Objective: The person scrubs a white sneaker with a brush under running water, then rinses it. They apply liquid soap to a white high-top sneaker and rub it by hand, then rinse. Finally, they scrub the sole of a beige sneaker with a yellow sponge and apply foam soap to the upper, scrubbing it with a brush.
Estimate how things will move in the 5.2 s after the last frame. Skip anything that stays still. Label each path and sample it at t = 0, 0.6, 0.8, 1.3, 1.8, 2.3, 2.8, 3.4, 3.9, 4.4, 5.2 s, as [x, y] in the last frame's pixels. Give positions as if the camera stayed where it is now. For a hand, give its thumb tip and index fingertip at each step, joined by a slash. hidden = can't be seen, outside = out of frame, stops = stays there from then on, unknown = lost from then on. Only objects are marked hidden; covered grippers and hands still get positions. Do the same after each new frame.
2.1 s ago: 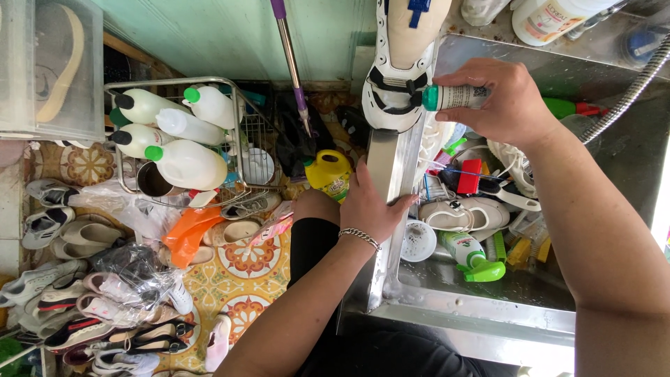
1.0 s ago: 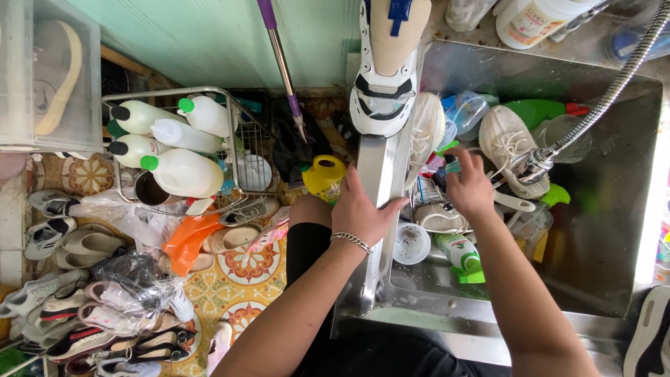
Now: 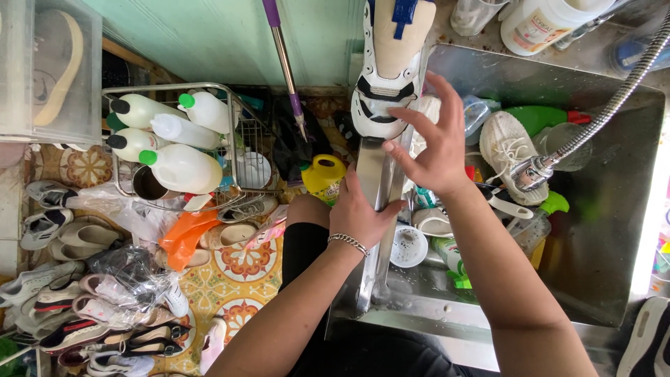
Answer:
right hand: [386, 143]/[392, 112] [385, 138]/[388, 108] [390, 133]/[395, 107] [388, 140]/[390, 112] [383, 142]/[386, 113] [372, 141]/[378, 107] [381, 140]/[385, 110] [394, 128]/[403, 104] [378, 144]/[382, 112] [382, 153]/[439, 103] [491, 171]/[495, 166]

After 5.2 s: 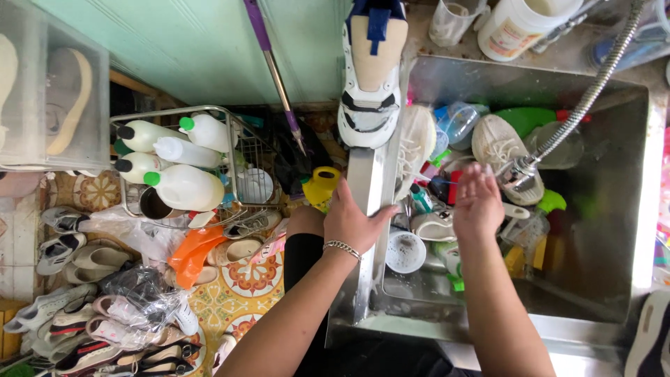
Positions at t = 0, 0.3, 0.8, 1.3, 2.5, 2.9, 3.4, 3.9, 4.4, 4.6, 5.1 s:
right hand: [479, 174]/[483, 169] [521, 170]/[521, 173] [553, 60]/[585, 19] [486, 199]/[487, 193] [374, 150]/[386, 118] [355, 160]/[362, 130] [356, 149]/[358, 129] [467, 174]/[464, 165] [480, 196]/[482, 204] [436, 191]/[445, 187] [348, 156]/[369, 154]

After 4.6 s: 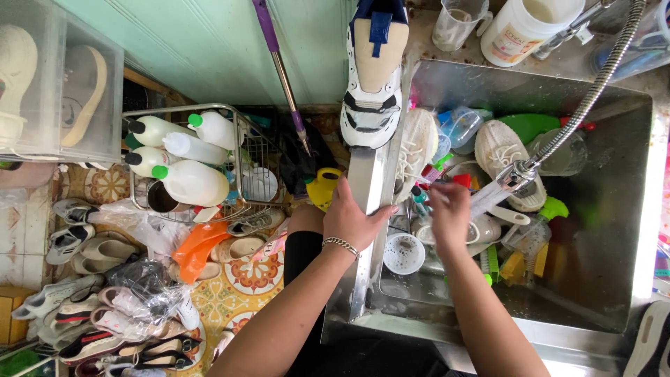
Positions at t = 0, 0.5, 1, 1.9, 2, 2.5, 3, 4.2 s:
beige sneaker with brown sole: [471, 230] [471, 230] [471, 230] [471, 230] [471, 230] [471, 230] [471, 230] [585, 282]
left hand: [395, 207]/[346, 178] [395, 207]/[348, 172] [393, 208]/[346, 175] [398, 209]/[347, 180] [398, 208]/[347, 180] [404, 206]/[348, 178] [404, 211]/[348, 180] [493, 263]/[471, 233]
right hand: [437, 190]/[446, 187] [351, 152]/[370, 151] [392, 148]/[407, 155] [481, 192]/[482, 189] [480, 190]/[475, 193] [508, 180]/[486, 168] [535, 94]/[539, 97] [478, 266]/[466, 240]

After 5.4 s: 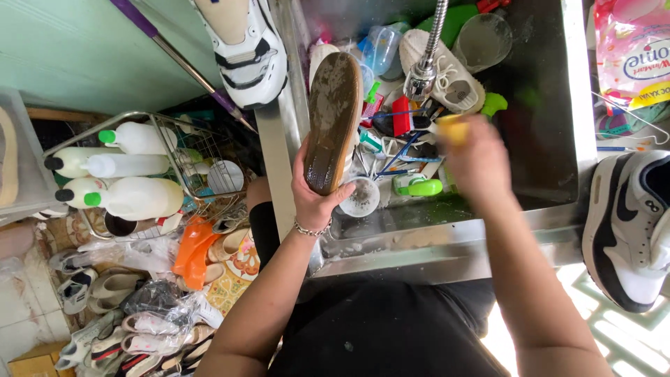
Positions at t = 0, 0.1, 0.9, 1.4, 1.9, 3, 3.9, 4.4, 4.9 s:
beige sneaker with brown sole: [333, 120] [334, 121] [379, 223] [408, 243] [406, 250] [409, 252] [413, 256] [404, 259] [421, 244]
yellow scrubbing sponge brush: [452, 130] [382, 175] [462, 190] [471, 216] [454, 224] [443, 256] [460, 243] [441, 250] [416, 280]
left hand: [356, 186]/[309, 136] [357, 186]/[308, 136] [364, 285]/[352, 222] [390, 292]/[400, 237] [387, 288]/[405, 239] [407, 297]/[396, 228] [416, 296]/[406, 242] [412, 294]/[402, 239] [419, 309]/[404, 241]
right hand: [448, 144]/[463, 132] [390, 180]/[393, 175] [458, 188]/[461, 164] [448, 220]/[457, 217] [433, 229]/[442, 221] [428, 268]/[432, 256] [432, 263]/[433, 248] [423, 268]/[424, 250] [419, 299]/[416, 284]

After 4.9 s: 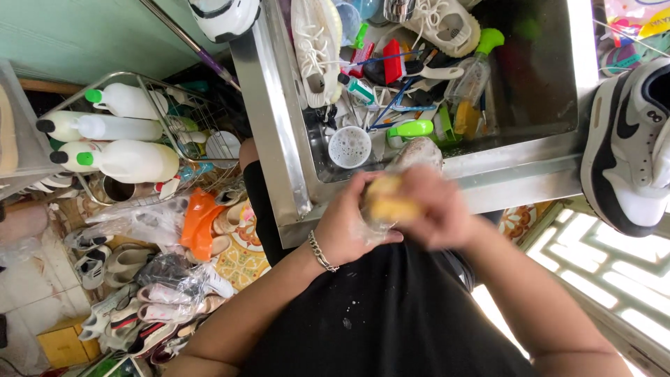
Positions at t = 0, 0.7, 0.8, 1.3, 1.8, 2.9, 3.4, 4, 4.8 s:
beige sneaker with brown sole: [403, 180] [394, 180] [391, 183] [392, 182] [365, 195] [344, 207] [352, 199] [344, 204] [350, 194]
yellow scrubbing sponge brush: [389, 201] [386, 208] [394, 201] [381, 230] [384, 200] [360, 178] [392, 149] [362, 174] [383, 152]
left hand: [399, 240]/[383, 174] [394, 241]/[378, 174] [389, 239]/[376, 171] [388, 233]/[368, 171] [358, 244]/[348, 182] [330, 241]/[333, 193] stops
right hand: [396, 226]/[394, 214] [395, 213]/[394, 198] [394, 219]/[395, 203] [389, 237]/[388, 216] [398, 197]/[401, 187] [364, 181]/[368, 171] [376, 169]/[374, 156] [365, 184]/[365, 176] [377, 172]/[373, 157]

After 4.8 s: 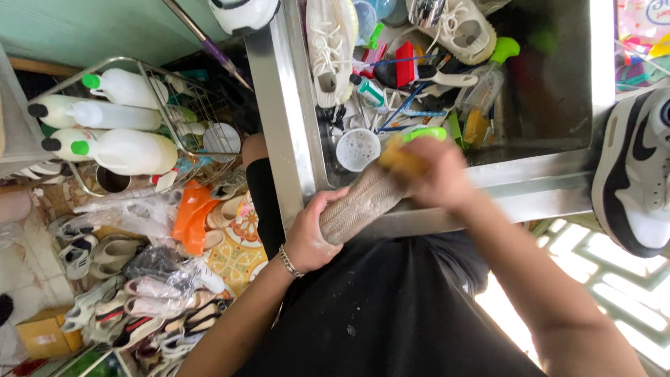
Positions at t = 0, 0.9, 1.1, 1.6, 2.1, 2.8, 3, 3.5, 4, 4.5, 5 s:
beige sneaker with brown sole: [363, 199] [316, 177] [321, 175] [380, 164] [384, 155] [347, 177] [346, 165] [363, 198] [359, 203] [340, 167] [331, 162]
yellow scrubbing sponge brush: [401, 158] [373, 142] [369, 140] [395, 181] [401, 168] [370, 170] [348, 206] [384, 166] [395, 158] [521, 78] hidden
white spray bottle with green trigger: [423, 134] [423, 134] [423, 134] [423, 134] [423, 134] [423, 134] [423, 134] [423, 134] [420, 138] [417, 140] [475, 135]
left hand: [345, 243]/[346, 193] [322, 247]/[300, 203] [341, 238]/[317, 216] [377, 141]/[379, 146] [387, 138]/[384, 142] [326, 157]/[334, 162] [322, 159]/[331, 160] [350, 183]/[360, 176] [342, 215]/[346, 208] [341, 234]/[332, 224] [338, 206]/[333, 214]
right hand: [394, 178]/[391, 163] [340, 156]/[335, 138] [372, 157]/[366, 125] [416, 147]/[419, 162] [434, 135]/[433, 156] [373, 149]/[382, 168] [359, 161]/[367, 179] [390, 142]/[398, 160] [409, 134]/[418, 150] [420, 157]/[403, 129] [479, 116]/[487, 96]

